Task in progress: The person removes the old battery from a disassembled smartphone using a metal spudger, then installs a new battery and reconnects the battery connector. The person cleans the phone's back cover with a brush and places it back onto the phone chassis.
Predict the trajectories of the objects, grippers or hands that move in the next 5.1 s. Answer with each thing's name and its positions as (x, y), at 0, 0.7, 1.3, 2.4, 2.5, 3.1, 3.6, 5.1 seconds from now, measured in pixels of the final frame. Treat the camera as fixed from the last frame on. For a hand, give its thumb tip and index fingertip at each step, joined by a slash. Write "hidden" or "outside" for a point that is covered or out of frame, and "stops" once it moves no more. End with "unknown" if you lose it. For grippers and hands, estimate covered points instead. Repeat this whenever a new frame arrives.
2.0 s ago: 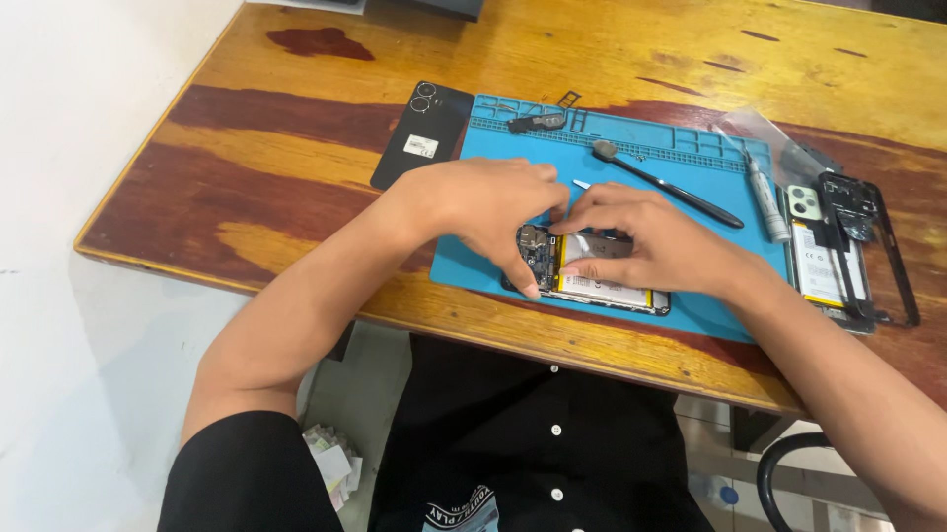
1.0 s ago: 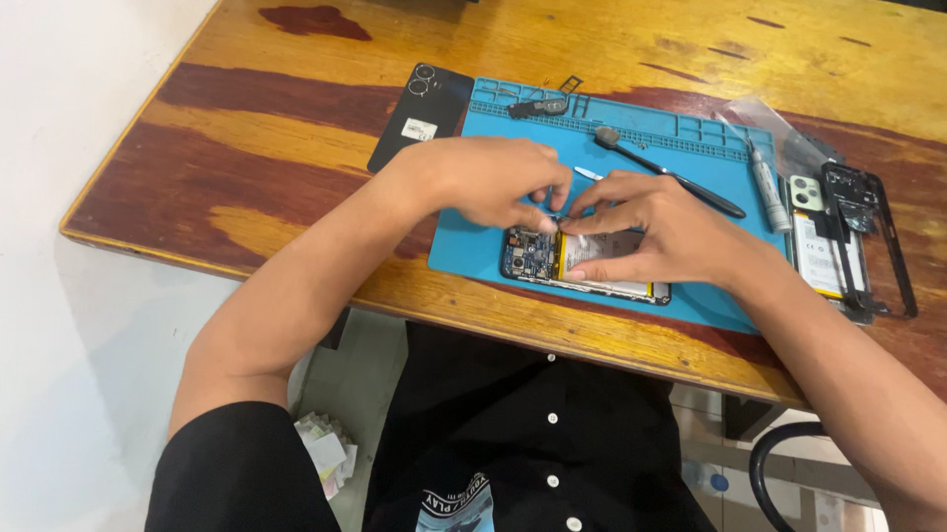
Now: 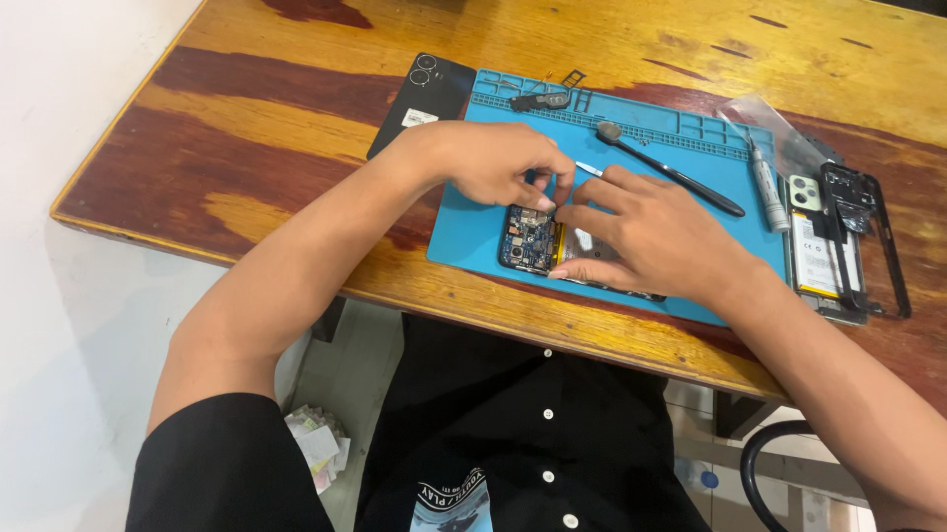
left hand: (548, 218)/(554, 204) (550, 215)/(554, 201) (543, 219)/(551, 202) (543, 204)/(549, 192) (545, 207)/(548, 196) (546, 210)/(547, 198) (550, 211)/(547, 198) (598, 272)/(625, 226)
right hand: (556, 278)/(567, 216) (557, 279)/(572, 222) (557, 273)/(572, 222) (542, 267)/(569, 238) (553, 274)/(568, 225) (568, 304)/(564, 232) (567, 315)/(564, 254) (676, 149)/(692, 135)

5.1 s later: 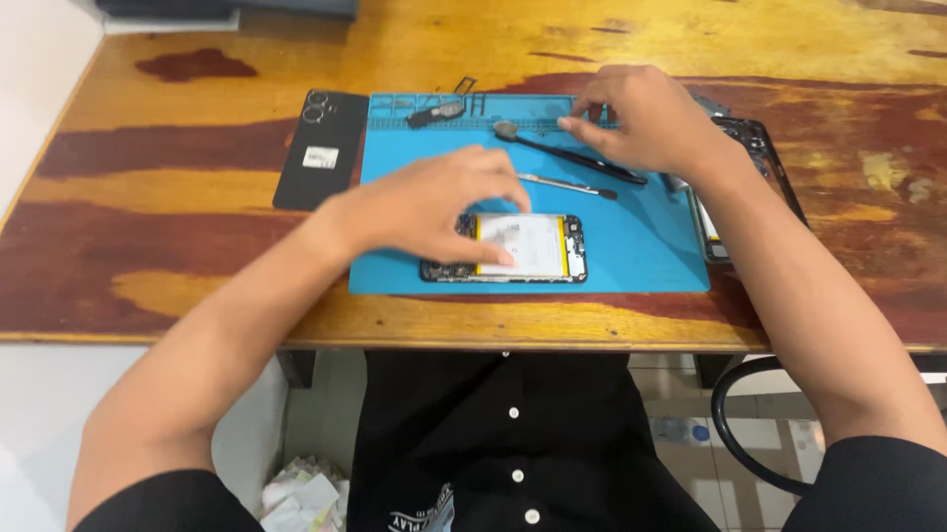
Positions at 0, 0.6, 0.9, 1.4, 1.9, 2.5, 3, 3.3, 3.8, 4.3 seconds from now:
left hand: (506, 264)/(524, 213) (521, 266)/(543, 225) (523, 272)/(547, 225) (527, 266)/(564, 222) (534, 291)/(573, 247) (541, 290)/(580, 270) (535, 283)/(578, 263) (536, 284)/(581, 267) (536, 287)/(572, 269) (519, 290)/(528, 252)
right hand: (564, 126)/(578, 110) (566, 138)/(580, 120) (561, 183)/(593, 170) (564, 171)/(594, 160) (560, 179)/(588, 172) (560, 179)/(587, 167) (559, 180)/(587, 173) (559, 178)/(589, 166) stops

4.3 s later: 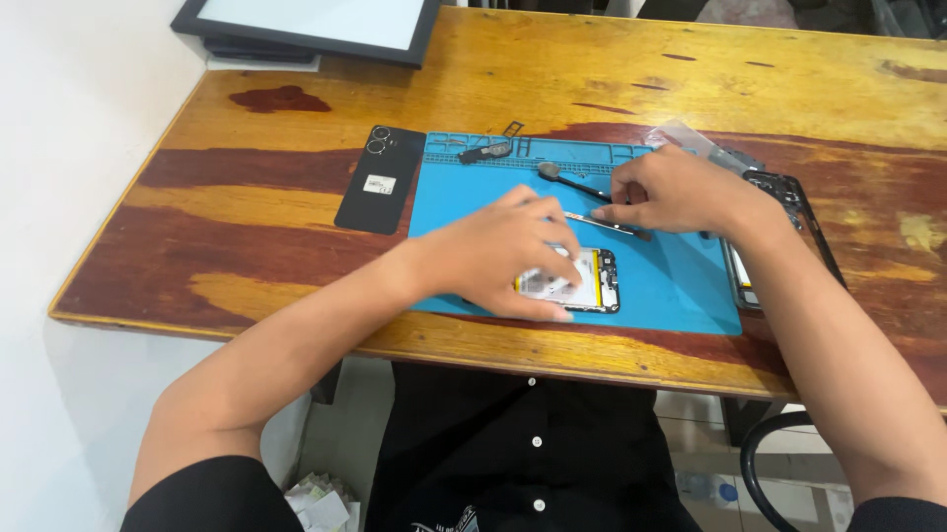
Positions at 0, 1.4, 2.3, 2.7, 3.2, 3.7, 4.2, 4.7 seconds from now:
black phone midframe cover: (795, 225) (795, 225) (795, 225) (795, 225) (795, 225) (795, 225) (797, 229) (780, 204)
clear plastic bag: (692, 142) (692, 142) (692, 142) (692, 142) (704, 144) (720, 147) (735, 166) (735, 166)
left hand: (559, 322)/(569, 288) (530, 277)/(536, 170) (488, 265)/(502, 244) (483, 273)/(494, 250) (501, 296)/(494, 252) (513, 263)/(488, 247) (510, 242)/(507, 220) (509, 212)/(508, 188)
right hand: (600, 219)/(628, 213) (608, 193)/(625, 183) (571, 241)/(559, 232) (545, 264)/(532, 248) (647, 156)/(652, 148) (703, 129)/(718, 118) (744, 214)/(809, 195) (719, 184)/(737, 133)

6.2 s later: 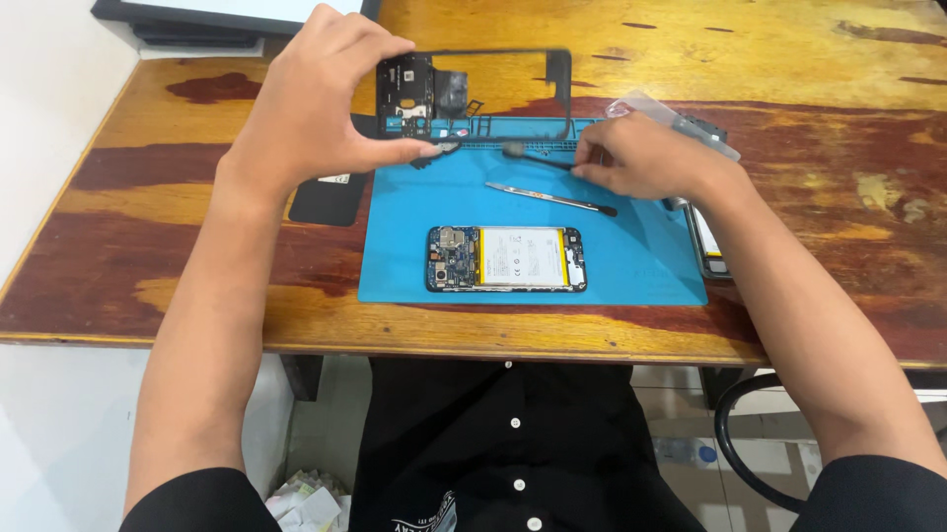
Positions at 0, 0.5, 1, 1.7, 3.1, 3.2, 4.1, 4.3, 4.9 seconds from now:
black phone midframe cover: (472, 96) (488, 144) (484, 141) (478, 119) (426, 99) (452, 128) (463, 152) (477, 158) (468, 152)
black cleaning brush: (570, 167) (543, 123) (562, 103) (585, 97) (545, 121) (542, 114) (532, 129) (540, 118) (533, 128)
left hand: (425, 153)/(398, 57) (453, 185)/(443, 98) (451, 179)/(448, 92) (438, 159)/(420, 74) (417, 63)/(474, 66) (388, 58)/(494, 97) (431, 50)/(536, 103) (450, 70)/(543, 102) (410, 53)/(530, 90)
right hand: (581, 173)/(584, 163) (561, 122)/(565, 126) (569, 103)/(586, 113) (601, 93)/(611, 107) (558, 126)/(565, 138) (558, 125)/(565, 134) (543, 137)/(561, 145) (550, 122)/(566, 124) (544, 133)/(569, 150)

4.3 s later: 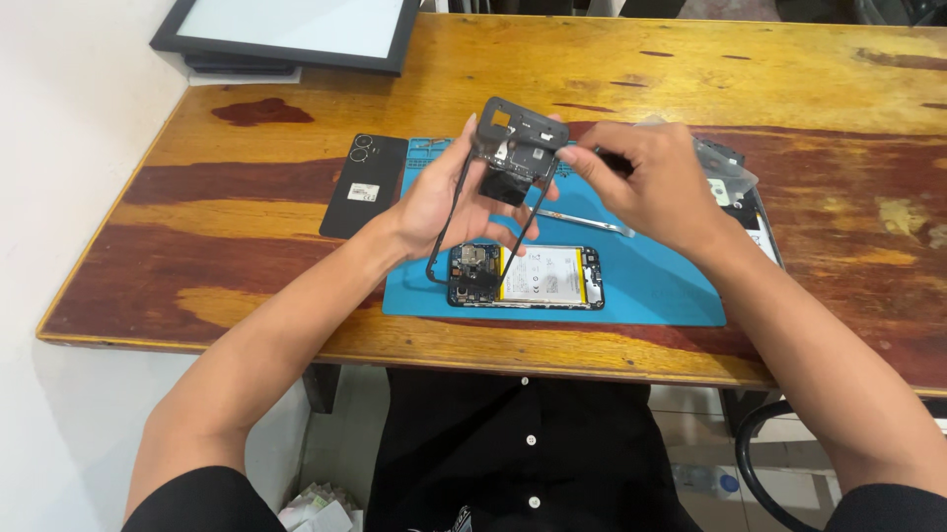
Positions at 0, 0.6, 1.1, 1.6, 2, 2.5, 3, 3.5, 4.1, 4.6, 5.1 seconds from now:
black phone midframe cover: (497, 192) (486, 189) (478, 178) (477, 178) (468, 175) (489, 177) (477, 164) (433, 124) (420, 124) (415, 121) (408, 120)
black cleaning brush: (555, 151) (549, 159) (557, 153) (562, 153) (566, 145) (540, 141) (511, 178) (495, 216) (495, 237) (512, 218) (556, 165)
left hand: (472, 109)/(558, 136) (436, 94)/(546, 125) (431, 94)/(526, 122) (433, 89)/(529, 119) (425, 79)/(525, 114) (440, 100)/(515, 95) (409, 94)/(475, 59) (353, 64)/(420, 13) (327, 71)/(426, 56) (321, 67)/(422, 59) (321, 59)/(418, 54)
right hand: (564, 154)/(580, 155) (559, 164)/(583, 179) (566, 161)/(581, 174) (576, 154)/(589, 157) (581, 148)/(597, 148) (555, 164)/(543, 131) (531, 199)/(512, 172) (518, 234)/(492, 212) (505, 248)/(523, 242) (521, 227)/(534, 223) (561, 175)/(577, 176)

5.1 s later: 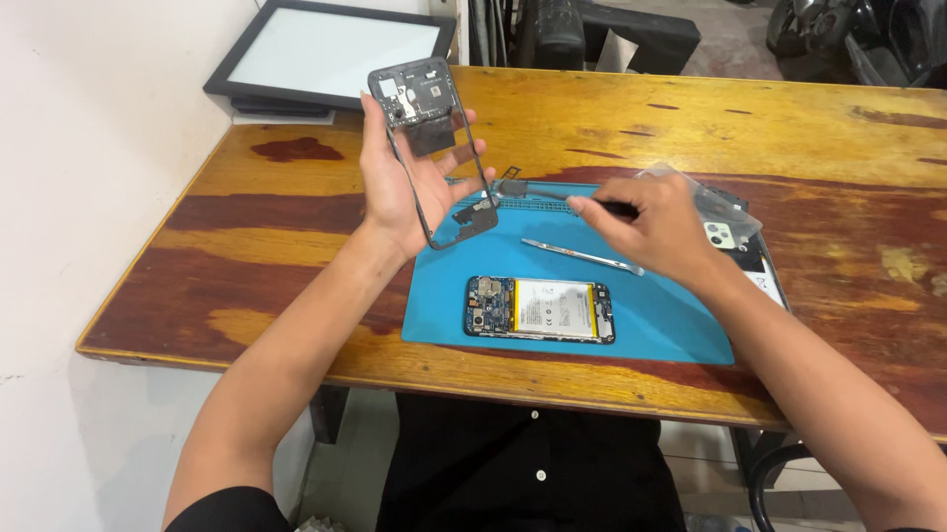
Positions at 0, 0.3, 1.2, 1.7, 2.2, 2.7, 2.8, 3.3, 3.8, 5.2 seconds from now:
black phone midframe cover: (434, 152) (437, 154) (478, 209) (478, 215) (471, 211) (430, 177) (422, 169) (421, 159) (433, 164) (483, 216)
black cleaning brush: (570, 198) (558, 202) (560, 182) (560, 179) (548, 182) (526, 215) (523, 224) (531, 232) (513, 263) (516, 234)
left hand: (359, 95)/(446, 94) (367, 98)/(456, 102) (459, 115)/(494, 110) (426, 104)/(513, 114) (406, 107)/(495, 108) (350, 92)/(440, 73) (335, 85)/(422, 61) (331, 85)/(432, 58) (337, 96)/(445, 64) (418, 139)/(508, 119)
right hand: (574, 208)/(590, 209) (563, 211)/(579, 215) (569, 199)/(571, 183) (569, 197)/(576, 190) (561, 204)/(569, 193) (541, 232)/(547, 222) (537, 238)/(542, 228) (552, 240)/(563, 259) (530, 265)/(542, 281) (528, 240)/(540, 266)

